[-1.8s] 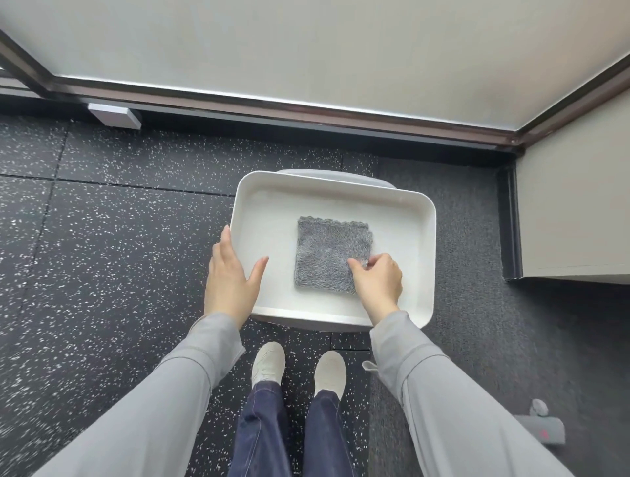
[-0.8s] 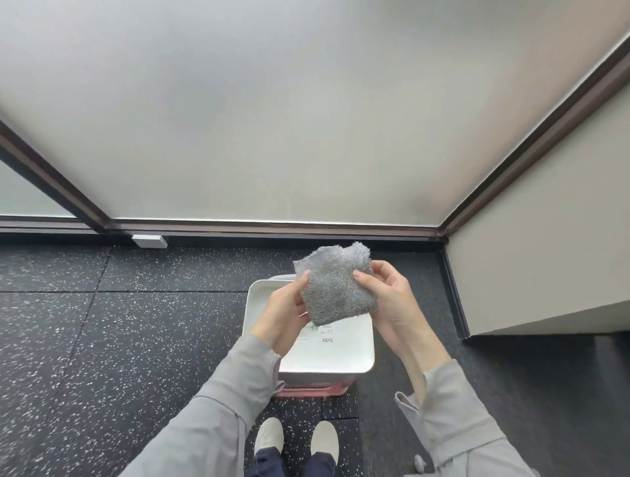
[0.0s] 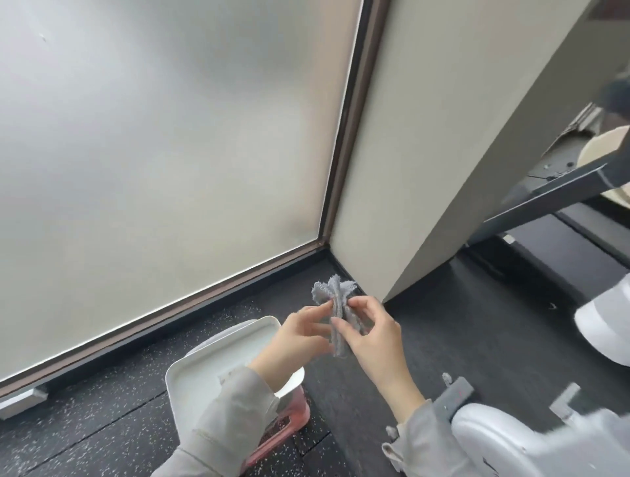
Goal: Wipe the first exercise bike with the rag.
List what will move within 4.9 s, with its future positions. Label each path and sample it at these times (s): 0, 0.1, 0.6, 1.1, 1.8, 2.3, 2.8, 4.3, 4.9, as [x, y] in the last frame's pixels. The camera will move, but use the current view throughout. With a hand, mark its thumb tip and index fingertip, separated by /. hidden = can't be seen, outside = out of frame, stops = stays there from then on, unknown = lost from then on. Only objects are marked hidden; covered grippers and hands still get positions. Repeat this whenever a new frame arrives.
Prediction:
gray fluffy rag: [337, 311] [366, 316] [594, 402] outside outside outside outside outside outside
left hand: [328, 342]/[347, 305] [337, 346]/[366, 312] [582, 372]/[566, 392] outside outside outside outside outside outside
right hand: [331, 319]/[342, 306] [363, 322]/[371, 312] [573, 395]/[578, 377] outside outside outside outside outside outside

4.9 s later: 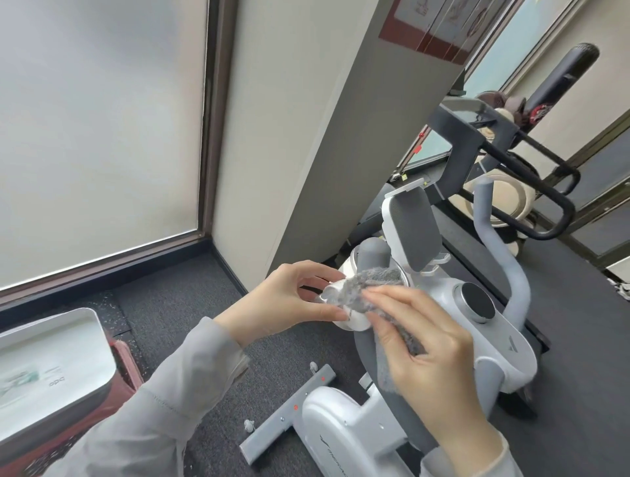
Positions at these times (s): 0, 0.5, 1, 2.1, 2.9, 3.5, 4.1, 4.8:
gray fluffy rag: [379, 315] [383, 358] [419, 402] [417, 392] [433, 427] [407, 402] [353, 380] [363, 394]
left hand: [351, 316]/[349, 280] [378, 280]/[377, 231] [405, 333]/[409, 297] [384, 299]/[393, 273] [385, 296]/[395, 274] [391, 291]/[398, 254] [394, 289]/[400, 245] [394, 290]/[398, 248]
right hand: [378, 308]/[370, 290] [387, 339]/[390, 318] [412, 391]/[410, 373] [401, 347]/[389, 341] [426, 390]/[416, 378] [407, 389]/[394, 372] [358, 404]/[352, 397] [381, 435]/[367, 432]

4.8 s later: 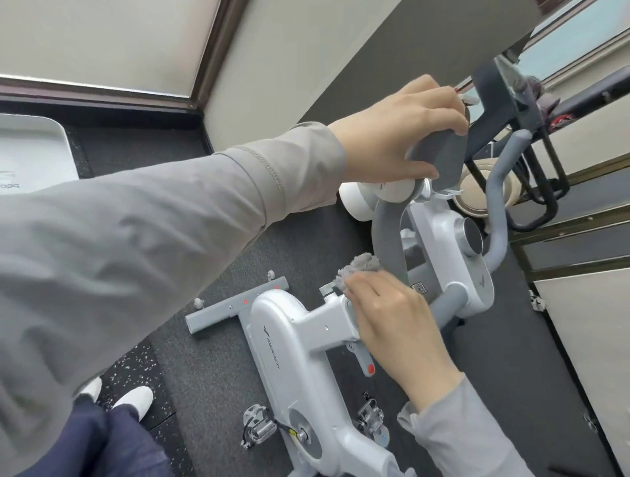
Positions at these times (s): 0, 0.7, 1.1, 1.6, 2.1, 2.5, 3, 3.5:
gray fluffy rag: [359, 268] [408, 283] [416, 323] [442, 304] [447, 299] [453, 284] [425, 304] [424, 321]
left hand: [445, 167]/[465, 129] [442, 168]/[463, 128] [453, 248]/[451, 228] [423, 280]/[406, 273] [427, 283]/[411, 277] [425, 283]/[411, 277] [421, 282]/[412, 279] [415, 282]/[407, 274]
right hand: [363, 303]/[353, 297] [410, 279]/[418, 262] [423, 313]/[423, 298] [446, 310]/[442, 296] [449, 303]/[443, 292] [462, 282]/[452, 282] [426, 294]/[414, 297] [421, 289]/[411, 301]

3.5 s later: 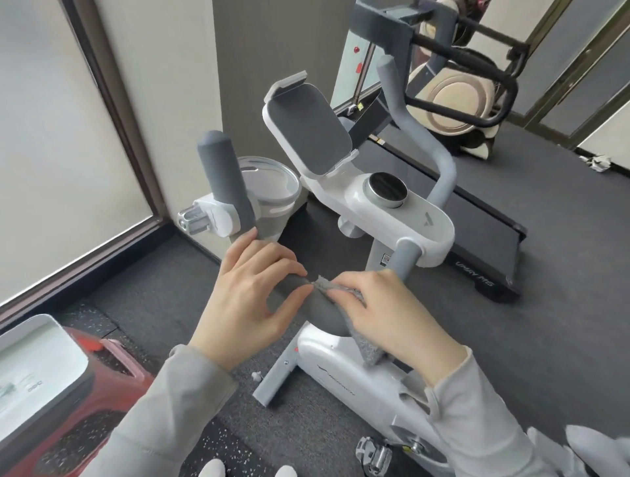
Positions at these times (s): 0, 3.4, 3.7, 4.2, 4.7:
gray fluffy rag: [354, 310] [283, 317] [289, 277] [286, 272] [311, 299]
left hand: [309, 285]/[304, 280] [237, 175]/[247, 187] [239, 175]/[245, 187] [237, 173]/[244, 184] [256, 211]/[260, 223]
right hand: [329, 283]/[336, 297] [303, 319]/[309, 317] [303, 258]/[302, 249] [282, 241]/[279, 236] [304, 255]/[287, 258]

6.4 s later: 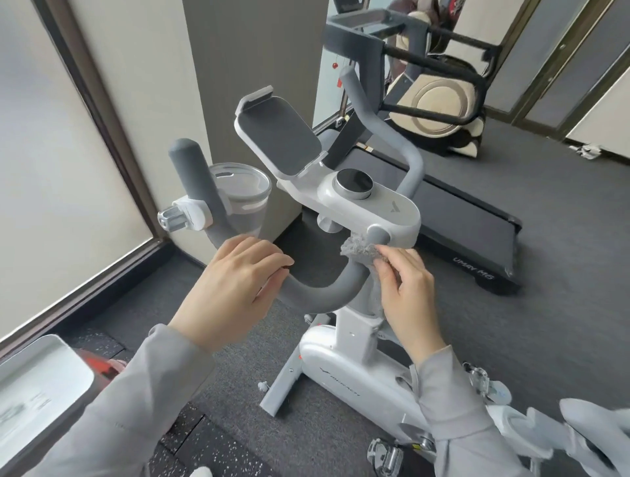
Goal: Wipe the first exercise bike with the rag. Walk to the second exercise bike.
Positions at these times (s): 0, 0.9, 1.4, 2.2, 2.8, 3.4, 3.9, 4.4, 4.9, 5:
gray fluffy rag: [361, 253] outside outside hidden hidden outside outside outside outside outside
left hand: [283, 267]/[289, 264] [224, 456]/[237, 451] outside/[236, 475] outside outside outside outside outside outside outside
right hand: [379, 260]/[372, 246] outside outside unknown

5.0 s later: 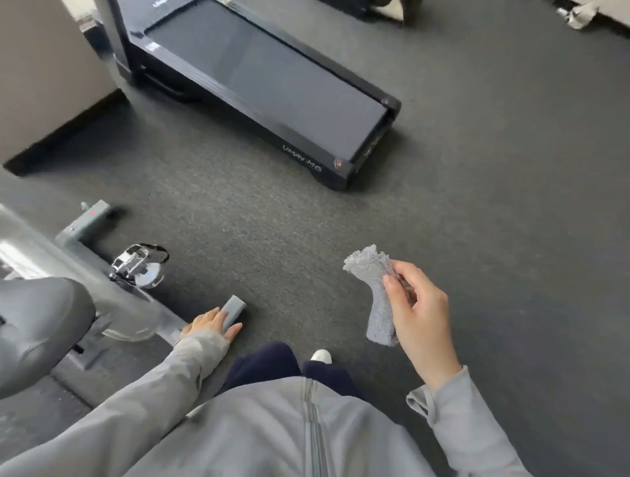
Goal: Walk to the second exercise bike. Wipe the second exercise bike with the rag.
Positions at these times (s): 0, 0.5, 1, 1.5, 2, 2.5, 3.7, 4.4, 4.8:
gray fluffy rag: [378, 293] [333, 174] [247, 63] outside outside outside outside outside outside
left hand: [238, 322]/[226, 308] [234, 268]/[216, 265] [192, 190]/[177, 198] [152, 172]/[139, 188] [111, 183]/[106, 201] [16, 174]/[9, 195] outside outside outside
right hand: [387, 277]/[378, 268] [336, 161]/[328, 157] [245, 50]/[236, 49] outside outside outside outside outside outside

